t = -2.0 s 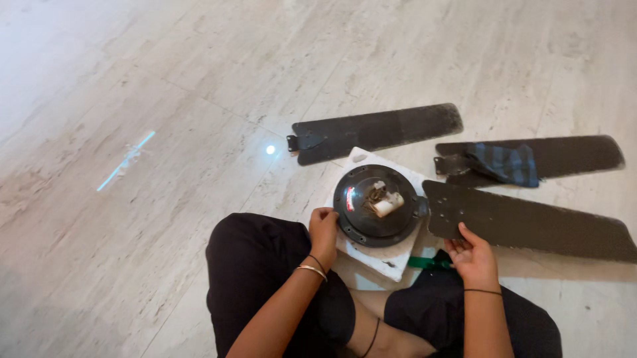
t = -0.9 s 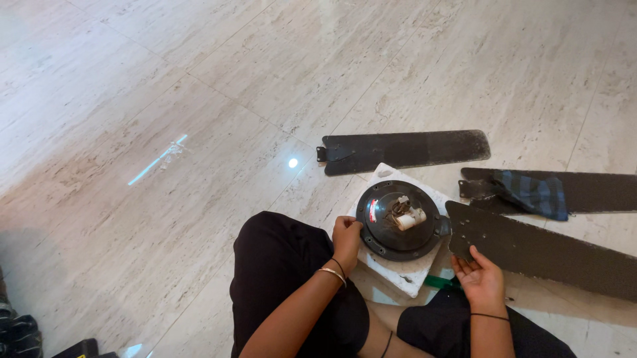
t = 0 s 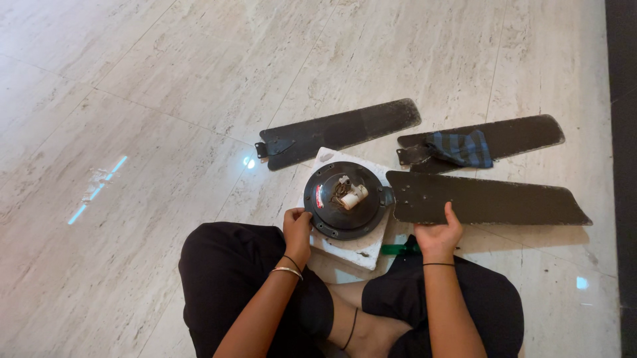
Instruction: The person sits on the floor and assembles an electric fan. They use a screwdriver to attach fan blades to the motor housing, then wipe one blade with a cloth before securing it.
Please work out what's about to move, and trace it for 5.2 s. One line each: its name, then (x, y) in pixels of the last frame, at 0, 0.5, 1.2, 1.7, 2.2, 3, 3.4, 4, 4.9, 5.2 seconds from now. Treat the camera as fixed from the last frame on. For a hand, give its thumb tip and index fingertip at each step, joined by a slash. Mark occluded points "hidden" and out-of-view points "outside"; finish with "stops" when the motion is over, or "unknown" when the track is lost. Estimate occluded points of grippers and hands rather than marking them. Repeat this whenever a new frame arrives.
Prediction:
green and yellow screwdriver: (408, 249) (408, 249) (408, 249) (408, 249) (408, 249) (404, 238) (434, 192) (440, 191) (444, 192) (442, 227)
left hand: (308, 213)/(304, 209) (308, 212)/(305, 210) (308, 212)/(305, 209) (308, 212)/(304, 209) (308, 213)/(304, 210) (313, 213)/(308, 205) (324, 215)/(319, 206) (324, 215)/(319, 206) (306, 214)/(302, 207) (307, 215)/(302, 209)
right hand: (449, 202)/(438, 192) (441, 202)/(434, 193) (439, 202)/(434, 194) (437, 203)/(433, 195) (415, 222)/(416, 231) (406, 248)/(397, 238) (454, 190)/(467, 170) (454, 188)/(473, 172) (459, 189)/(477, 173) (435, 237)/(439, 220)

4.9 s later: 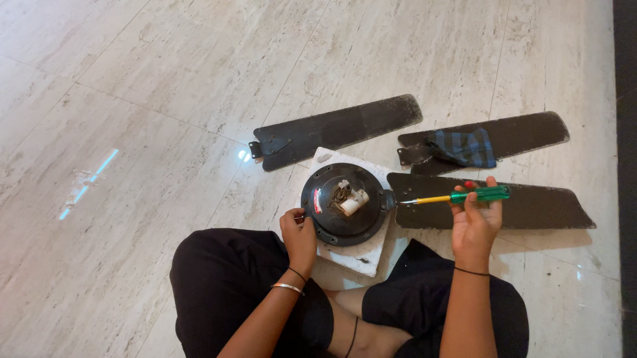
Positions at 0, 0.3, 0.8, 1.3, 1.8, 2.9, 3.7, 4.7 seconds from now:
green and yellow screwdriver: (454, 197) (455, 238) (399, 260) (390, 258) (407, 257) (423, 256) stops
dark fan blade with gold ornament: (337, 129) (337, 129) (337, 129) (337, 129) (335, 130) (244, 78) (469, 111) (443, 209)
blue checked cloth: (465, 147) (465, 147) (465, 147) (465, 147) (465, 147) (465, 147) (490, 166) (408, 212)
left hand: (307, 219)/(302, 210) (307, 220)/(302, 212) (301, 218)/(296, 210) (252, 164)/(236, 163) (260, 148)/(253, 150) (234, 164)/(235, 162) (308, 213)/(317, 202) (322, 242)/(332, 219)
right hand: (471, 195)/(489, 177) (446, 248)/(451, 231) (405, 266)/(396, 258) (392, 263)/(395, 251) (390, 266)/(391, 249) (386, 257)/(391, 247) (441, 167)/(445, 164) (345, 242)/(351, 203)

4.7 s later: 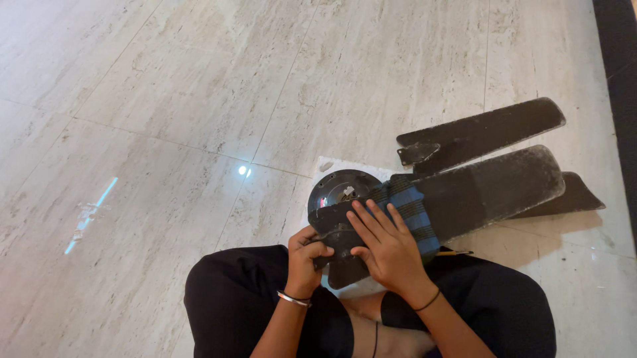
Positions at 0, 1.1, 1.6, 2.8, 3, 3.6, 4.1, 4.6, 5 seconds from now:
dark fan blade with gold ornament: (445, 206) (422, 221) (408, 213) (376, 207) (375, 208) (370, 215) (383, 205) (377, 207) (385, 199)
blue checked cloth: (409, 214) (505, 212) (457, 208) (431, 199) (410, 198) (456, 203) (357, 225) (458, 208) (350, 227)
left hand: (327, 251)/(334, 227) (301, 258)/(313, 232) (289, 254)/(299, 228) (269, 246)/(279, 223) (267, 245)/(276, 223) (265, 245)/(274, 221) (275, 242)/(283, 222) (281, 241)/(289, 220) (281, 242)/(287, 223)
right hand: (349, 249)/(352, 210) (482, 181)/(488, 161) (423, 194)/(427, 167) (404, 191)/(416, 171) (381, 206)/(386, 179) (437, 183)/(455, 171) (316, 252)/(321, 212) (440, 184)/(452, 167) (309, 253)/(310, 216)

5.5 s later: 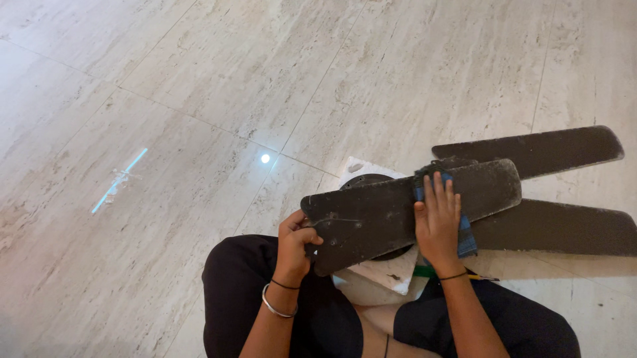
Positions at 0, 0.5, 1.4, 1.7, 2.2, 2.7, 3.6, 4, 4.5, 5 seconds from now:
dark fan blade with gold ornament: (412, 211) (422, 208) (455, 218) (476, 232) (477, 242) (489, 242) (486, 256) (499, 271) (451, 235) (423, 250)
blue checked cloth: (446, 211) (367, 217) (379, 245) (373, 267) (399, 265) (398, 273) (403, 275) (404, 282) (508, 241) (453, 243)
left hand: (315, 239)/(324, 212) (324, 233)/(330, 217) (351, 243)/(358, 218) (364, 252)/(373, 231) (363, 256)/(371, 237) (365, 257)/(374, 234) (379, 245)/(383, 240) (373, 244)/(378, 251) (326, 233)/(342, 229) (308, 240)/(320, 234)
right hand: (417, 202)/(426, 176) (317, 236)/(309, 197) (391, 245)/(406, 209) (375, 262)/(382, 228) (397, 260)/(394, 232) (366, 274)/(371, 236) (388, 251)/(395, 220) (369, 265)/(381, 223) (522, 214)/(534, 195) (460, 213)/(467, 192)

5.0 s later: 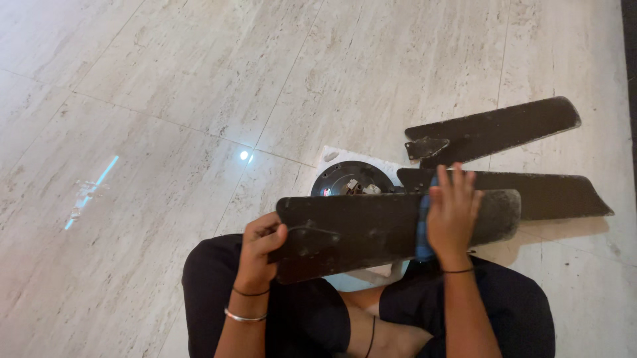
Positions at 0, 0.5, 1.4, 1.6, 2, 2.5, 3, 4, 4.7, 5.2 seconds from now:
dark fan blade with gold ornament: (398, 228) (406, 233) (426, 213) (419, 210) (398, 204) (397, 202) (395, 202) (393, 205) (395, 200) (405, 195)
blue checked cloth: (431, 219) (521, 224) (551, 205) (539, 192) (582, 233) (352, 215) (404, 192) (459, 200) (426, 183) (370, 186)
left hand: (282, 229)/(295, 222) (251, 241)/(265, 228) (277, 200)/(292, 205) (269, 200)/(286, 200) (270, 198)/(291, 197) (278, 199)/(300, 197) (278, 198)/(301, 199) (275, 197)/(298, 198) (287, 204)/(304, 207) (296, 202)/(311, 205)
right hand: (435, 189)/(441, 166) (569, 209)/(542, 200) (605, 215)/(580, 208) (565, 201)/(559, 190) (608, 226)/(605, 210) (311, 262)/(308, 228) (391, 204)/(396, 178) (444, 195)/(453, 181) (413, 182)/(414, 160) (347, 208)/(349, 178)

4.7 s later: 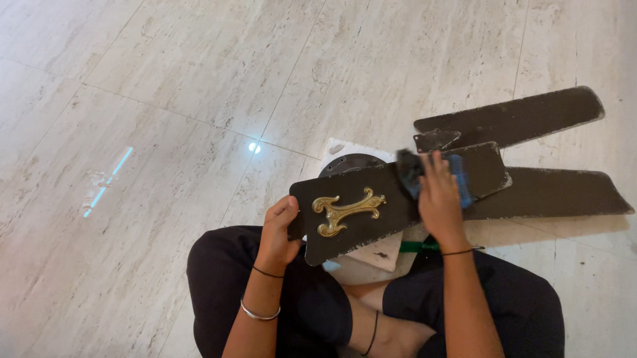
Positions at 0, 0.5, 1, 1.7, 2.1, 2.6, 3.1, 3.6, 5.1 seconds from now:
dark fan blade with gold ornament: (401, 197) (412, 192) (419, 193) (416, 192) (419, 192) (416, 197) (419, 198) (422, 199) (411, 224)
blue checked cloth: (435, 179) (376, 182) (347, 211) (410, 192) (338, 231) (440, 181) (336, 210) (334, 217) (551, 183)
left hand: (290, 198)/(308, 202) (300, 197)/(315, 199) (310, 196)/(316, 209) (305, 196)/(322, 198) (317, 202)/(327, 197) (312, 202)/(323, 198) (296, 200)/(323, 201) (291, 202)/(325, 204) (281, 220)/(286, 211)
right hand: (422, 178)/(424, 155) (351, 204)/(354, 173) (339, 247)/(316, 219) (409, 216)/(421, 180) (344, 261)/(328, 243) (443, 199)/(445, 178) (338, 251)/(311, 229) (343, 246)/(321, 227) (548, 202)/(559, 182)

